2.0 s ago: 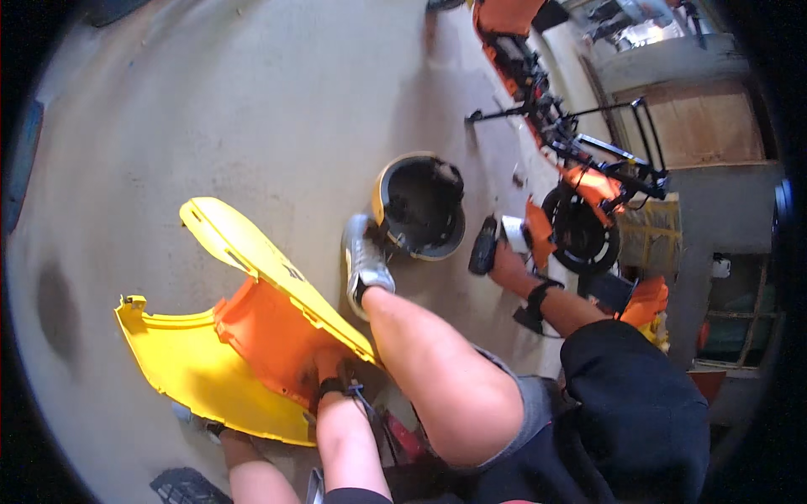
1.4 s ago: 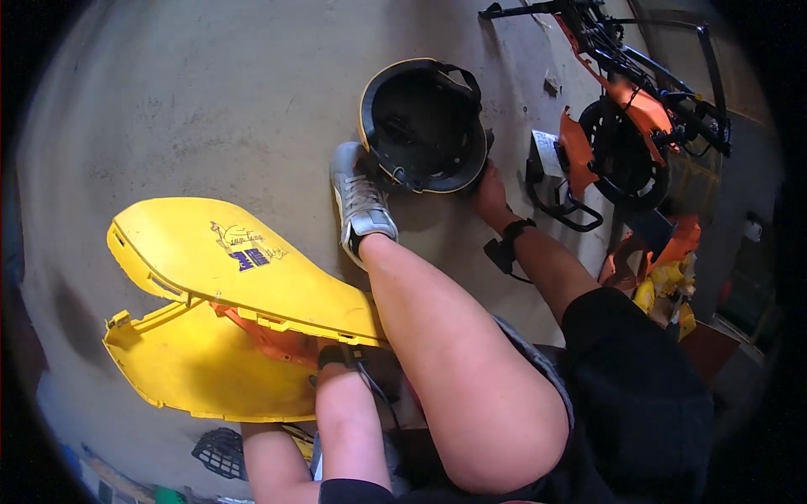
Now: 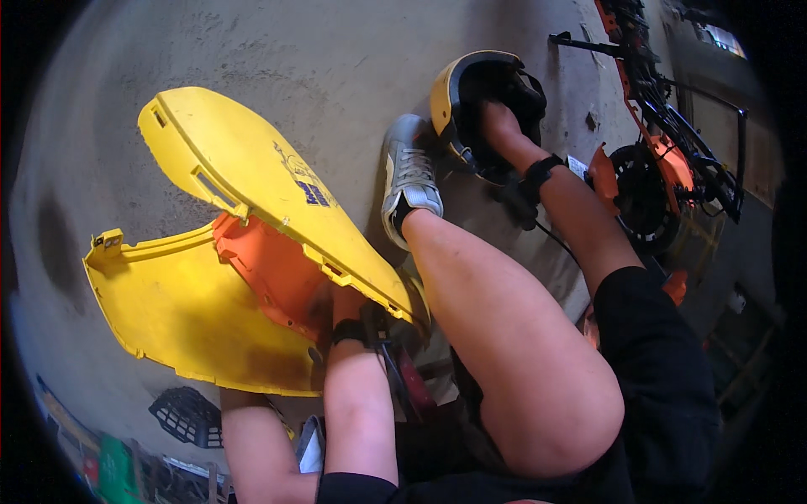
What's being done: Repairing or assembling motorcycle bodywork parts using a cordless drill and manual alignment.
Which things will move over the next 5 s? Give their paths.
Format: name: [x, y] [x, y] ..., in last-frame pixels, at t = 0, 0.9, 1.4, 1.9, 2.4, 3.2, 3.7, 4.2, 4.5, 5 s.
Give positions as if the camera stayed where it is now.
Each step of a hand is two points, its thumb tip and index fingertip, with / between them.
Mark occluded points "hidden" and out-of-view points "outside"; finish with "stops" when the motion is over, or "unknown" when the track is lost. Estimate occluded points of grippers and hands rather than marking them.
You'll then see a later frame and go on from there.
yellow side fairing panel: [189, 309] [247, 270] [241, 254] [206, 299] [204, 299] [171, 426] [199, 450] [209, 437] [237, 416] [231, 407]
yellow fairing with orange center panel: [271, 220] [377, 152] [363, 172] [334, 217] [279, 186] [247, 205] [307, 204] [298, 189] stops
left hand: [359, 280]/[352, 273] [394, 284]/[382, 277] [372, 273]/[357, 266] [147, 281]/[122, 296] [173, 310]/[175, 295] [205, 447]/[174, 429] [247, 459]/[206, 439] [224, 453]/[191, 433] [217, 431]/[199, 408] [216, 422]/[195, 396]
right hand: [481, 113]/[478, 108] [295, 151]/[301, 121] [206, 326]/[209, 307] [276, 428]/[285, 402] [246, 459]/[237, 429] [245, 419]/[244, 393] outside outside/[205, 467] [374, 410]/[222, 270] [613, 111]/[461, 90]

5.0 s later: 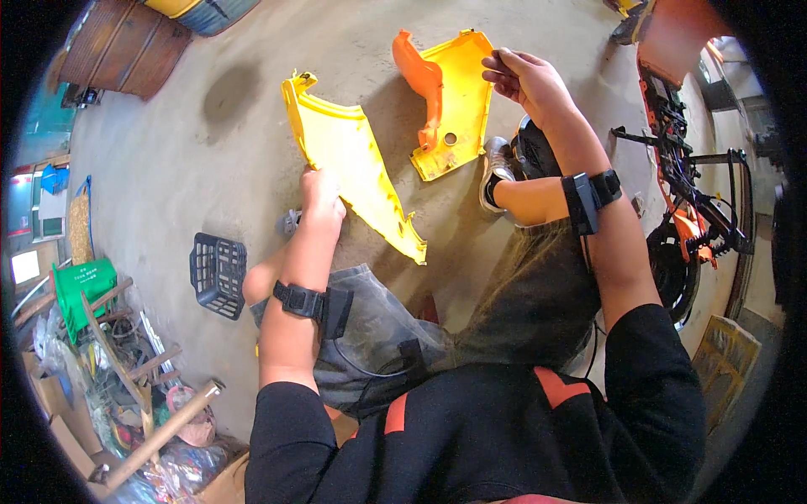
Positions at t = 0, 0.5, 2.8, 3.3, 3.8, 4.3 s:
yellow side fairing panel: [349, 161] [356, 158] [266, 171] [270, 179] [283, 177] [328, 172]
yellow fairing with orange center panel: [448, 101] [448, 101] [408, 100] [420, 108] [405, 97] [444, 63]
left hand: [338, 155]/[335, 145] [347, 149]/[349, 143] [270, 172]/[273, 165] [275, 183]/[276, 178] [279, 182]/[277, 170] [295, 161]/[298, 146]
right hand: [504, 49]/[492, 54] [622, 107]/[614, 103] [364, 160]/[374, 131] [449, 104]/[459, 105] [445, 80]/[451, 80] [522, 82]/[523, 74]

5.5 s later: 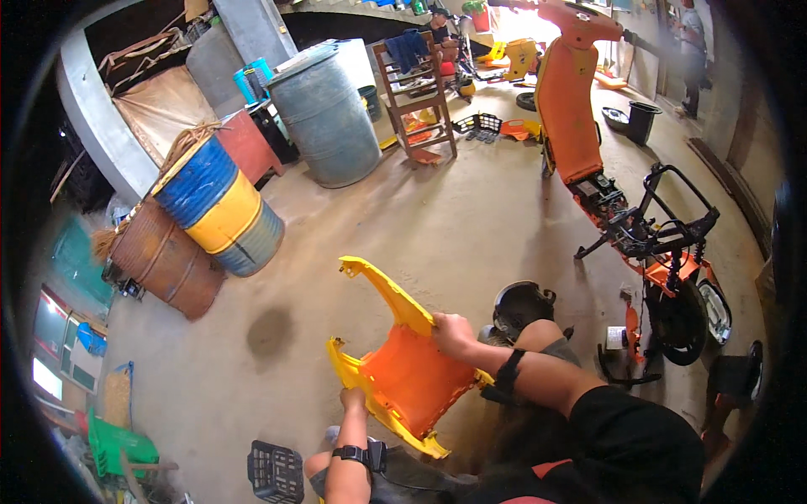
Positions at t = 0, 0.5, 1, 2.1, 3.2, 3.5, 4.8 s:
yellow side fairing panel: [366, 391] [379, 379] [376, 390] [364, 368] [343, 371] [351, 370] [354, 371]
yellow fairing with orange center panel: [414, 343] [433, 340] [428, 335] [432, 307] [407, 327] [419, 331] [412, 333]
left hand: [364, 380]/[364, 375] [373, 378]/[366, 376] [375, 399]/[358, 395] [354, 377]/[351, 370] [343, 372]/[330, 360] [347, 370]/[336, 357] [349, 366]/[335, 356]
right hand: [444, 324]/[443, 323] [451, 325]/[449, 321] [446, 320]/[446, 319] [458, 297]/[456, 291] [443, 308]/[436, 296] [444, 310]/[437, 296] [436, 323]/[427, 306]

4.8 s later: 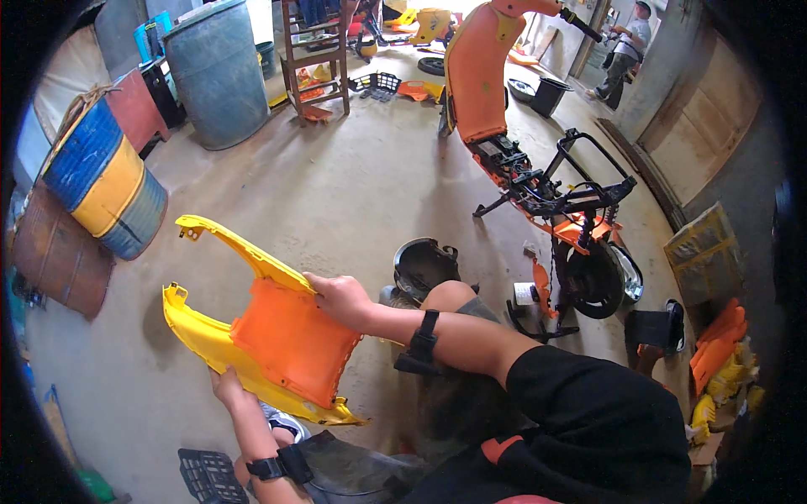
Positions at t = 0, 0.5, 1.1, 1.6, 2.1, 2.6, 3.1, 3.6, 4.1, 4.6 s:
yellow side fairing panel: [240, 362] [240, 365] [252, 352] [249, 353] [247, 358] [247, 354] [250, 357] [245, 353] [250, 360] [265, 368]
yellow fairing with orange center panel: [293, 309] [289, 309] [302, 298] [303, 294] [309, 298] [313, 297] [314, 292] [319, 286] [319, 303] [325, 323]
left hand: [232, 358]/[216, 347] [235, 355]/[231, 348] [246, 344]/[236, 336] [238, 347]/[231, 338] [231, 352]/[227, 343] [237, 358]/[230, 346] [232, 360]/[226, 346] [238, 351]/[232, 345] [239, 358]/[228, 345] [257, 356]/[245, 340]
right hand: [318, 294]/[305, 274] [317, 291]/[304, 273] [331, 282]/[317, 265] [335, 279]/[323, 260] [337, 278]/[327, 261] [337, 283]/[327, 263] [341, 278]/[328, 258] [361, 265]/[353, 259] [347, 271]/[339, 253] [341, 292]/[329, 275]

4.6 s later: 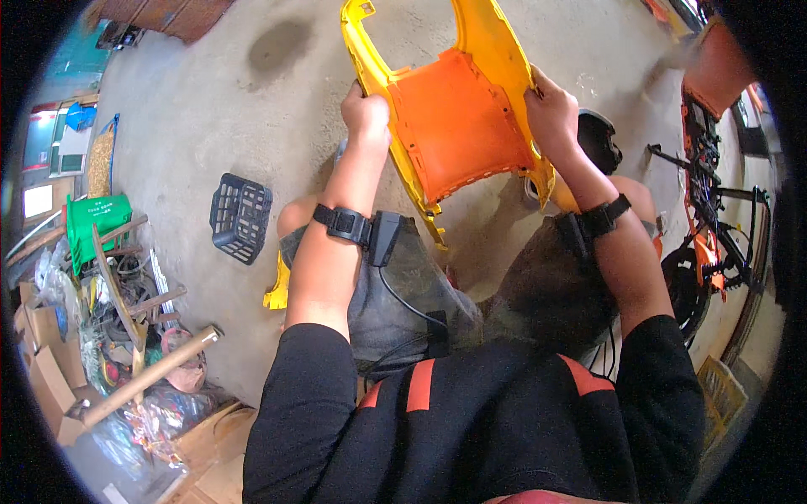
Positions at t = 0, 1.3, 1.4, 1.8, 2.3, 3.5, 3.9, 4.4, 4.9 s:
yellow fairing with orange center panel: [489, 107] [484, 93] [481, 96] [505, 98] [491, 110] [487, 101] [479, 107] [482, 117] [498, 115]
left hand: [383, 95]/[379, 73] [368, 95]/[363, 68] [376, 97]/[369, 68] [387, 100]/[384, 65] [393, 108]/[391, 80] [381, 106]/[368, 67] [379, 103]/[372, 72] stops
right hand: [532, 90]/[529, 66] [532, 89]/[528, 55] [533, 92]/[526, 60] [552, 79]/[551, 51] [524, 95]/[521, 65] [530, 103]/[527, 73] [513, 107]/[514, 66] [518, 101]/[519, 67] [539, 92]/[535, 70]

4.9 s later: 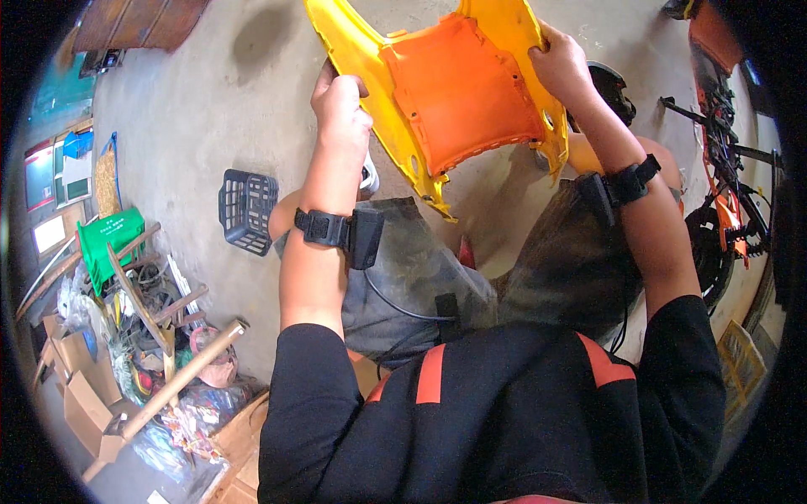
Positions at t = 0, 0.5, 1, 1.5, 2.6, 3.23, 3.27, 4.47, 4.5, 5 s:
yellow side fairing panel: [375, 94] [374, 95] [374, 93] [380, 85] [379, 74] [386, 77] [385, 78] [376, 84] stops
yellow fairing with orange center panel: [494, 76] [503, 66] [502, 67] [496, 73] [510, 61] [511, 69] [511, 69] [510, 60] [510, 60] [505, 65]
left hand: [360, 84]/[350, 48] [347, 67]/[336, 42] [350, 65]/[342, 43] [373, 65]/[361, 33] [364, 56]/[347, 25] [368, 52]/[348, 24] [369, 53]/[349, 24] [356, 55]/[339, 28] stops
right hand: [536, 47]/[528, 24] [558, 40]/[548, 11] [555, 42]/[545, 11] [544, 44]/[531, 12] [560, 44]/[551, 6] [561, 44]/[551, 10] [561, 45]/[551, 10] [565, 38]/[558, 2] [564, 39]/[556, 3] [561, 47]/[550, 7]

